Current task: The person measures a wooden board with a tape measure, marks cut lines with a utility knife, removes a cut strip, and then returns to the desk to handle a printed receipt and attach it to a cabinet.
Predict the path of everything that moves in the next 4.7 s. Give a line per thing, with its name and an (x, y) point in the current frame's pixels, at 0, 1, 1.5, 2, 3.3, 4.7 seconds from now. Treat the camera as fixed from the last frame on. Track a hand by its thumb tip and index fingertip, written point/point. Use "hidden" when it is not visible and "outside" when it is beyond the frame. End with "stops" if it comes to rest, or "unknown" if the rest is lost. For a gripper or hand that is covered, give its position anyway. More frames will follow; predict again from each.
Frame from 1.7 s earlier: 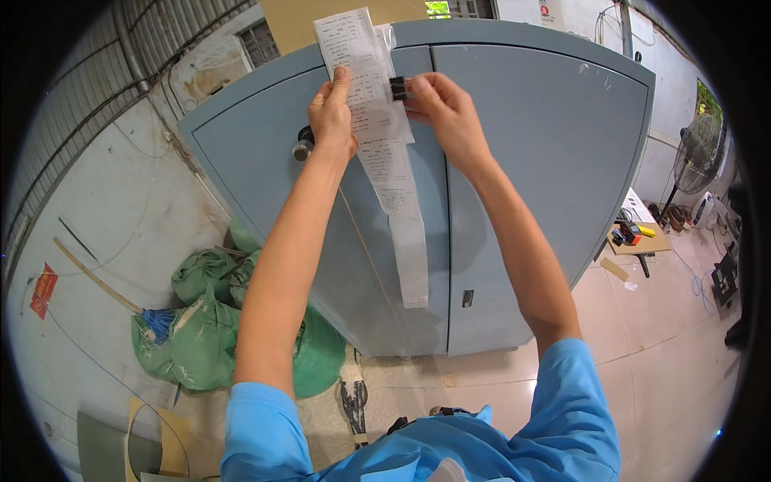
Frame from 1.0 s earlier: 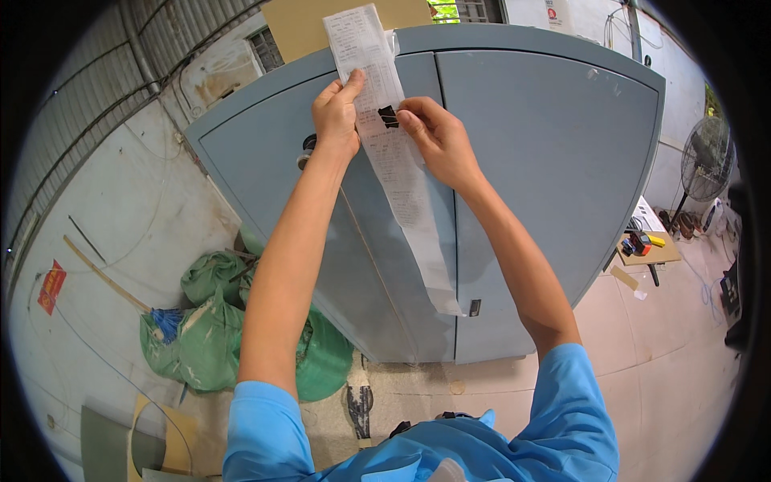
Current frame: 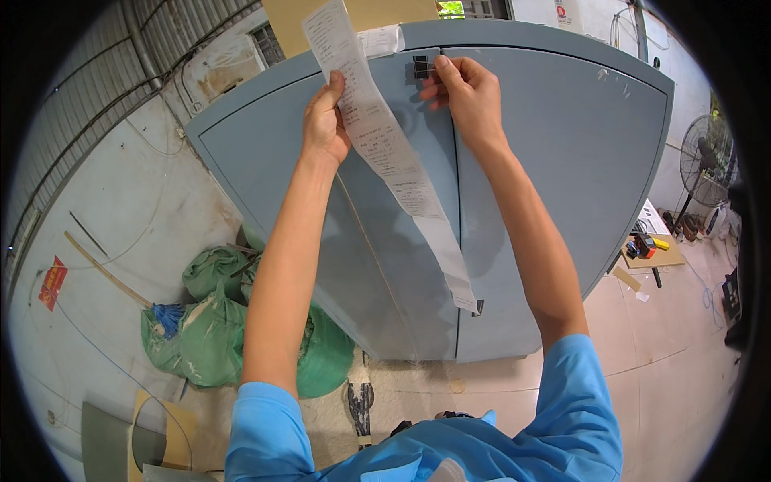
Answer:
black binder clip: (422, 67) (408, 42) (403, 41) (397, 44) (407, 40) hidden
left hand: (333, 71)/(353, 72) (347, 43)/(356, 51) (357, 40)/(365, 49) (359, 40)/(367, 50) (355, 42)/(363, 50) (356, 54)/(355, 39)
right hand: (442, 58)/(431, 74) (418, 32)/(420, 51) (418, 30)/(416, 51) (410, 34)/(409, 55) (419, 31)/(419, 53) (358, 42)/(351, 27)

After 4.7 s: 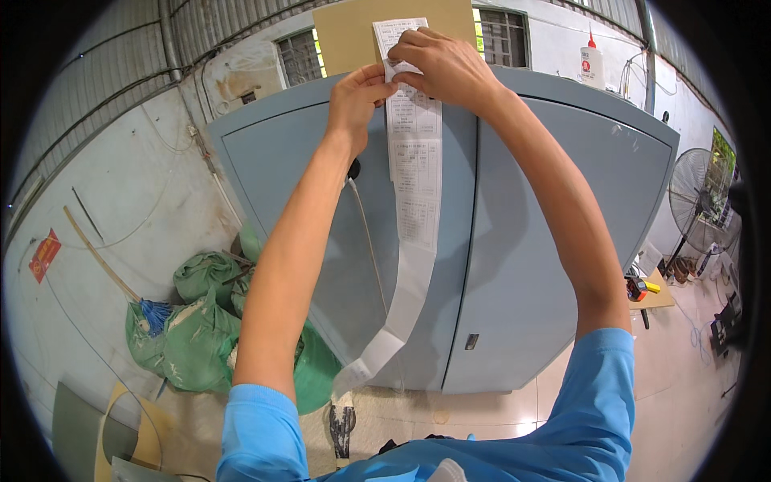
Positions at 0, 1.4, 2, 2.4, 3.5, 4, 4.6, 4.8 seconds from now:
long white printed label strip: (417, 199) (417, 191) (421, 196) (444, 240) stops
small white printed label: (401, 31) (394, 43) (394, 33) hidden outside outside hidden outside
left hand: (394, 84)/(394, 70) (399, 89)/(397, 75) (395, 88)/(399, 75) (359, 146)/(363, 141) outside outside unknown
right hand: (399, 74)/(394, 57) (408, 83)/(410, 72) (419, 53)/(420, 40) unknown

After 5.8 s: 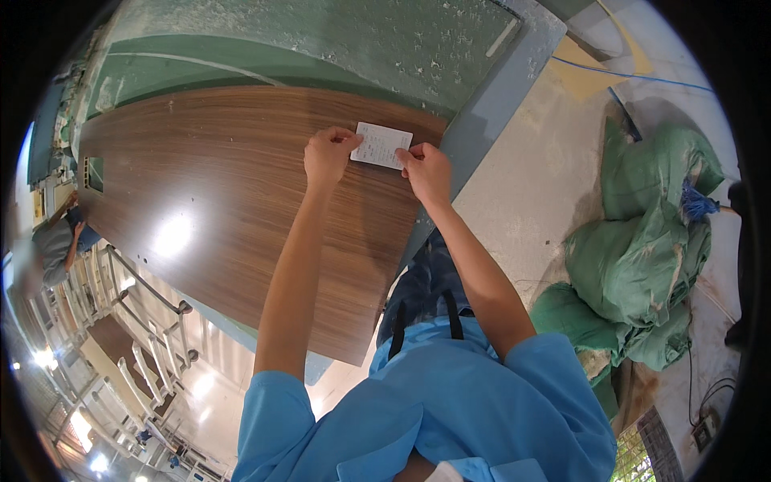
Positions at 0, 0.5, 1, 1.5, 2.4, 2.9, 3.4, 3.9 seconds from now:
small white printed label: (381, 146) (382, 141) (386, 135) (404, 128) (390, 122) (368, 204) (337, 334) (344, 410)
brown wooden door panel: (235, 193) (235, 193) (235, 193) (235, 193) (214, 203) (202, 256) (204, 337) (238, 391)
left hand: (359, 138)/(351, 143) (361, 132)/(352, 135) (361, 129)/(348, 126) (399, 277)/(412, 280) (376, 283)/(384, 260) (334, 352)/(347, 323) (318, 396)/(318, 383) (333, 417)/(335, 410)
right hand: (399, 152)/(406, 159) (396, 146)/(404, 156) (401, 143)/(413, 151) (342, 147)/(353, 108) (432, 105)/(436, 123) (405, 159)/(410, 175) (359, 290)/(362, 293) (373, 416)/(368, 405)

